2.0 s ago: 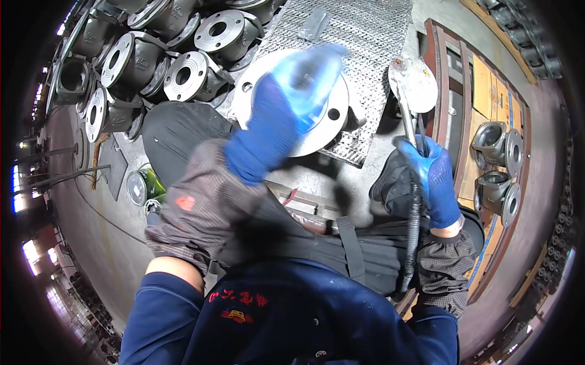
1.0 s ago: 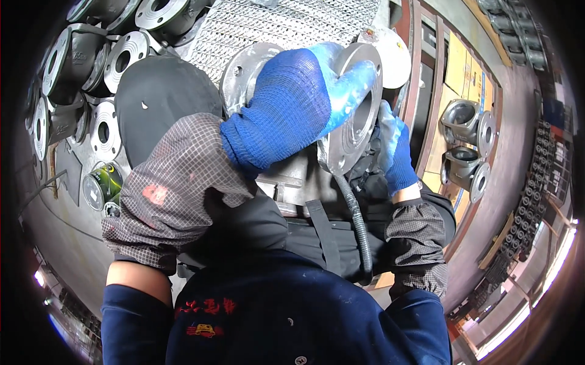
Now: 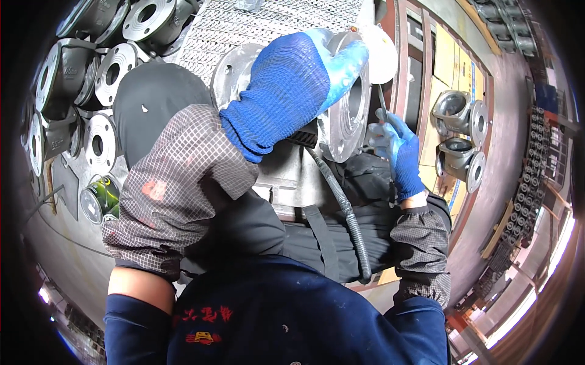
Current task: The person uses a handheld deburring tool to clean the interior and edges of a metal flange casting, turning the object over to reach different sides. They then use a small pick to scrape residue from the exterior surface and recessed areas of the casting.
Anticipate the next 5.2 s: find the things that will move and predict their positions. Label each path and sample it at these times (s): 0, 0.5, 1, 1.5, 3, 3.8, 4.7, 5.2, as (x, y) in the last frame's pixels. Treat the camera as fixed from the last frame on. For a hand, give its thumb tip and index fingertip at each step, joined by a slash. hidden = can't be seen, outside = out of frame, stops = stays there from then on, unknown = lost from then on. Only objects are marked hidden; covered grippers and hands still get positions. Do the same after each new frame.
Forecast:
grey flanged metal valve casting: (297, 99) (304, 104) (285, 96) (289, 97) (302, 118) (301, 103) (293, 114) (285, 112)
thin metal scraper with black handle: (385, 123) (386, 127) (368, 153) (368, 154) (383, 97) (370, 80) (416, 188) (414, 191)
left hand: (364, 52)/(334, 53) (352, 82)/(334, 62) (329, 142)/(344, 104) (335, 148)/(334, 105) (316, 185)/(345, 167) (329, 159)/(335, 111) (326, 153)/(337, 116) (331, 148)/(329, 113)
right hand: (387, 124)/(381, 113) (385, 114)/(376, 103) (367, 116)/(359, 106) (365, 118)/(359, 105) (387, 103)/(384, 87) (370, 80)/(366, 71) (394, 179)/(379, 155) (384, 177)/(372, 150)

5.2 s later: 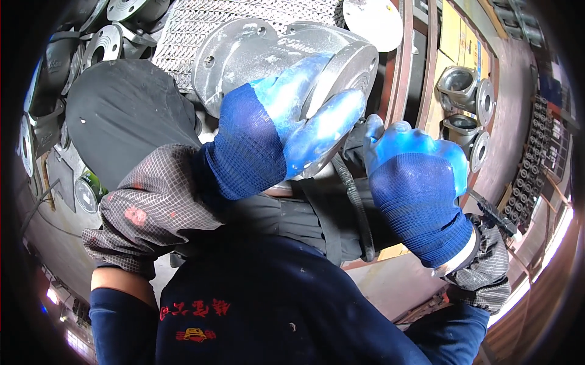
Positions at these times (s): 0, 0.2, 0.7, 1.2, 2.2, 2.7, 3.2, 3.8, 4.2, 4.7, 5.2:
grey flanged metal valve casting: (282, 75) (280, 74) (279, 75) (280, 74) (299, 88) (256, 58) (231, 71) (209, 74) (219, 70) (197, 70) (212, 64)
thin metal scraper with black handle: (425, 167) (424, 167) (420, 172) (421, 173) (388, 73) (377, 50) (331, 60) (380, 35) (329, 77) (347, 53) (386, 69)
left hand: (336, 115)/(333, 76) (338, 115)/(336, 77) (335, 138)/(356, 99) (339, 125)/(346, 85) (293, 59)/(288, 34) (194, 2)/(216, 4) (180, 45)/(152, 19) (187, 78)/(147, 38) (191, 76)/(150, 34) (210, 87)/(175, 32) (197, 89)/(159, 29)
right hand: (392, 150)/(380, 119) (377, 147)/(380, 130) (377, 150)/(379, 132) (381, 149)/(381, 128) (379, 46)/(355, 41) (358, 13)/(349, 35) (297, 28)/(286, 28) outside (315, 45)/(301, 47) (331, 46)/(325, 62) (389, 76)/(382, 65)

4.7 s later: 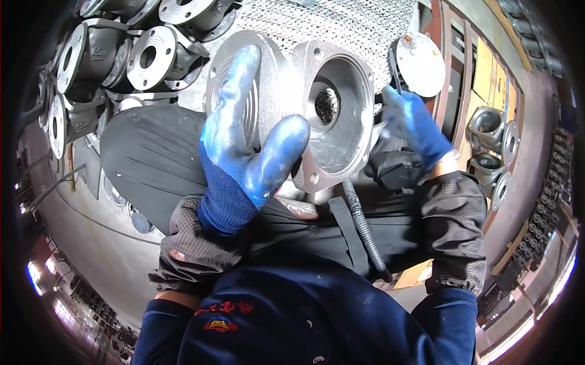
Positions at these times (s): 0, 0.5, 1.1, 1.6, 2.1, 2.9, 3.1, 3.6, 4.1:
grey flanged metal valve casting: (292, 109) (307, 108) (317, 111) (317, 111) (315, 112) (297, 115) (289, 116) (293, 114) (295, 113)
thin metal scraper with black handle: (399, 99) (429, 115) (425, 97) (424, 98) (420, 100) (446, 164) (444, 158) (443, 157) (447, 150)
left hand: (300, 126)/(275, 67) (293, 129)/(251, 56) (272, 123)/(250, 56) (275, 128)/(253, 56) (280, 133)/(244, 55) (330, 116)/(290, 48) (339, 110)/(289, 41) (338, 114)/(285, 47) (339, 115)/(284, 47)
right hand: (386, 91)/(378, 104) (430, 122)/(425, 110) (425, 103)/(423, 89) (425, 100)/(422, 87) (421, 102)/(416, 90) (439, 160)/(413, 129) (426, 145)/(409, 124) (409, 141)/(412, 135) (421, 138)/(418, 130)

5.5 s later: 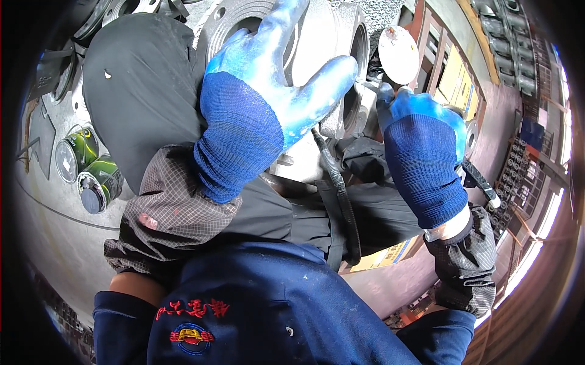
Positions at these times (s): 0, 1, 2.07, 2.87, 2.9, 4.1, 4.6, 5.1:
grey flanged metal valve casting: (300, 62) (298, 61) (292, 57) (266, 61) (266, 59) (275, 51) (282, 25) (280, 28)
thin metal scraper with black handle: (423, 130) (424, 128) (394, 106) (343, 76) (344, 74) (384, 61) (365, 43) (353, 51)
left hand: (348, 70)/outside (346, 69)/outside (295, 64)/(268, 3) (187, 29)/(206, 5) (180, 24)/(206, 6) (192, 33)/(216, 23) (222, 3)/outside outside
right hand: (384, 110)/(395, 107) (389, 115)/(393, 112) (400, 58)/(400, 53) (333, 68)/(327, 48) (334, 66)/(328, 46) (366, 33)/(353, 37) (365, 15)/(347, 24) (356, 22)/(336, 24)

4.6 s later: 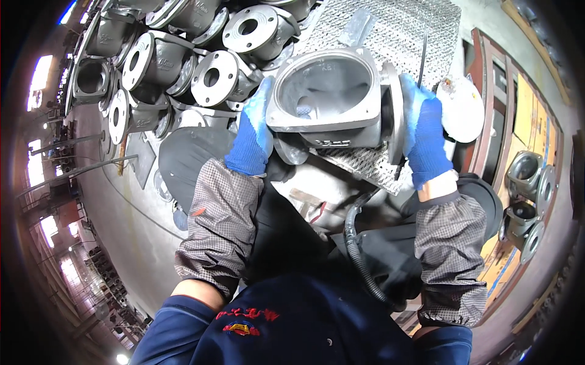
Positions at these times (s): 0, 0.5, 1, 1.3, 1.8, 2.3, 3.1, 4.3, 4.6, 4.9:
grey flanged metal valve casting: (331, 105) (332, 107) (333, 103) (336, 96) (336, 98) (337, 101) (336, 104) (357, 113) (337, 106) (322, 105)
thin metal scraper with black handle: (413, 108) (405, 117) (405, 115) (407, 106) (411, 106) (410, 113) (414, 112) (410, 149) (400, 141) (395, 135)
left hand: (276, 93)/(277, 75) (267, 90)/(274, 74) (269, 77)/(280, 69) (270, 67)/(285, 64) (272, 75)/(281, 71) (272, 66)/(294, 67) (273, 88)/(283, 83) (348, 107)/(312, 60) (292, 93)/(295, 64) (273, 96)/(273, 71)
right hand: (405, 78)/(394, 90) (401, 86)/(386, 91) (400, 85)/(389, 86) (405, 78)/(393, 82) (406, 74)/(390, 80) (409, 78)/(389, 88) (411, 80)/(390, 87) (412, 122)/(398, 114) (403, 114)/(386, 110) (400, 102)/(379, 101)

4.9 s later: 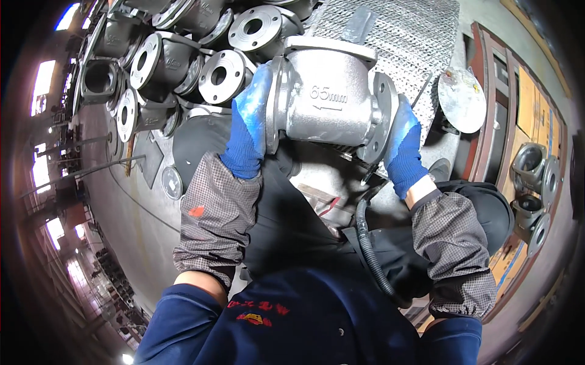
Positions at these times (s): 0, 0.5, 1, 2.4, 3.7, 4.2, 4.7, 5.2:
grey flanged metal valve casting: (327, 98) (325, 97) (340, 102) (382, 112) (368, 106) stops
thin metal scraper with black handle: (399, 126) (397, 118) (411, 131) (439, 163) (441, 180) (448, 151) (452, 136) (451, 133)
left hand: (279, 90)/(279, 66) (257, 74)/(267, 65) (282, 68)/(300, 68) (386, 105)/(354, 63) (337, 107)/(309, 63) (332, 107)/(308, 59) (332, 109)/(308, 59) (334, 105)/(303, 62)
right hand: (402, 93)/(382, 93) (399, 87)/(381, 94) (409, 105)/(397, 104) (441, 136)/(427, 136) (443, 187)/(438, 176) (446, 156)/(449, 141) (449, 136)/(450, 122) (448, 133)/(449, 120)

